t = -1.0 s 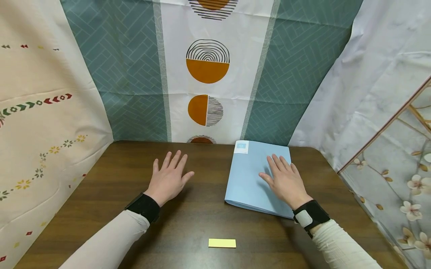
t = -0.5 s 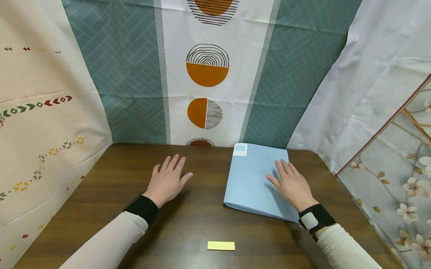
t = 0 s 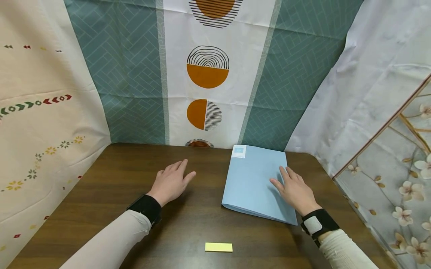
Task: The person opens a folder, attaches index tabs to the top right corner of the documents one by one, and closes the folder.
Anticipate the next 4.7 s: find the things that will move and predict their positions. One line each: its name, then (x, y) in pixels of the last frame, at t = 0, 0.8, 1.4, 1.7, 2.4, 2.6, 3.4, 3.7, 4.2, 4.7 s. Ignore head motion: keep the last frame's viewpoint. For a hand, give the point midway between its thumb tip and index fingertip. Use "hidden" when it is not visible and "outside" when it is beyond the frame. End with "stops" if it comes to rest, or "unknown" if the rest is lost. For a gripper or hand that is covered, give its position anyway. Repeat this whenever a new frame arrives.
light blue folder with documents: (257, 182) (257, 182) (256, 183) (256, 184) (243, 183) (239, 182) (221, 182) (214, 182) (208, 182) (208, 181)
left hand: (188, 167) (200, 176) (206, 182) (206, 185) (207, 188) (204, 189) (186, 192) (183, 186) (188, 188) (190, 191)
right hand: (275, 174) (275, 181) (272, 189) (270, 192) (257, 192) (252, 191) (234, 191) (227, 190) (220, 191) (228, 191)

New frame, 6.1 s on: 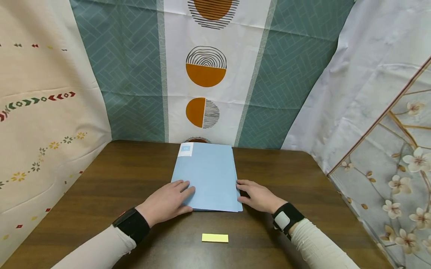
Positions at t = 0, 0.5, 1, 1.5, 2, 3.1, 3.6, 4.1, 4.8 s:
light blue folder with documents: (205, 176) (205, 173) (203, 170) (194, 171) (181, 168) (184, 174) (186, 175) stops
left hand: (191, 201) (191, 194) (185, 185) (162, 165) (163, 172) (169, 192) (174, 194) (179, 188) (179, 190)
right hand: (236, 193) (233, 195) (233, 195) (233, 195) (233, 195) (241, 194) (245, 193) stops

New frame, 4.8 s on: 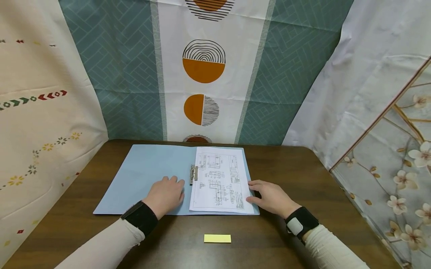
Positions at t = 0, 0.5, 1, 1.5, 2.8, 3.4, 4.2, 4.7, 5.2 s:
left hand: (179, 191) (190, 177) (194, 177) stops
right hand: (246, 195) (246, 196) (245, 196) (245, 194) (218, 227) (214, 241) stops

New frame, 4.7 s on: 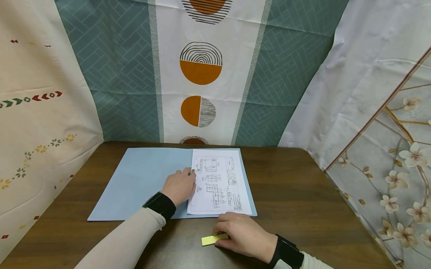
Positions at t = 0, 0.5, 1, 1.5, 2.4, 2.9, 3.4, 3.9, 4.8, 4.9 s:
yellow index tab pad: (213, 239) (215, 239) (218, 226) (222, 200) (219, 184) (218, 186) stops
left hand: (192, 179) (191, 180) (191, 181) (200, 181) (214, 187) (215, 189) stops
right hand: (213, 243) (213, 241) (218, 228) (222, 203) (221, 187) stops

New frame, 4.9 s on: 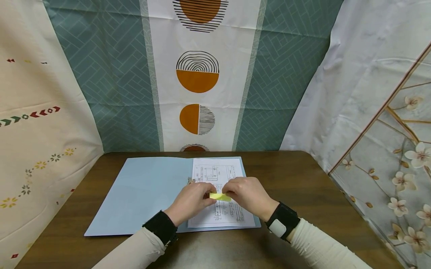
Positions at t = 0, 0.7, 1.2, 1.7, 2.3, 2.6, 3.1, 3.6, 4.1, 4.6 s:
yellow index tab pad: (218, 196) (220, 198) (220, 197) (219, 197) (221, 198) (221, 199) (221, 200) (219, 200) (215, 200) (217, 210)
left hand: (214, 200) (216, 201) (216, 200) (216, 201) (216, 202) (216, 203) (216, 204) (213, 204) (210, 203) (211, 212)
right hand: (222, 196) (223, 195) (225, 196) (225, 199) (225, 197) (224, 196) (225, 195) (225, 192) (228, 192) (231, 193)

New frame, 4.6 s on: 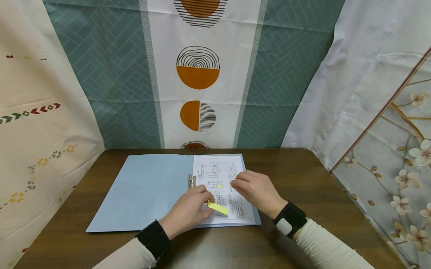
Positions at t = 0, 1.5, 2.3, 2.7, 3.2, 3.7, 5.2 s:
yellow index tab pad: (218, 208) (219, 239) stops
single yellow index tab: (222, 186) (222, 184) (228, 179) (231, 176) (230, 170) (230, 164) (237, 159)
left hand: (211, 209) (209, 242) (211, 211) (203, 196) (198, 193) stops
right hand: (231, 190) (232, 188) (237, 181) (238, 177) (236, 170) (237, 163) (242, 157)

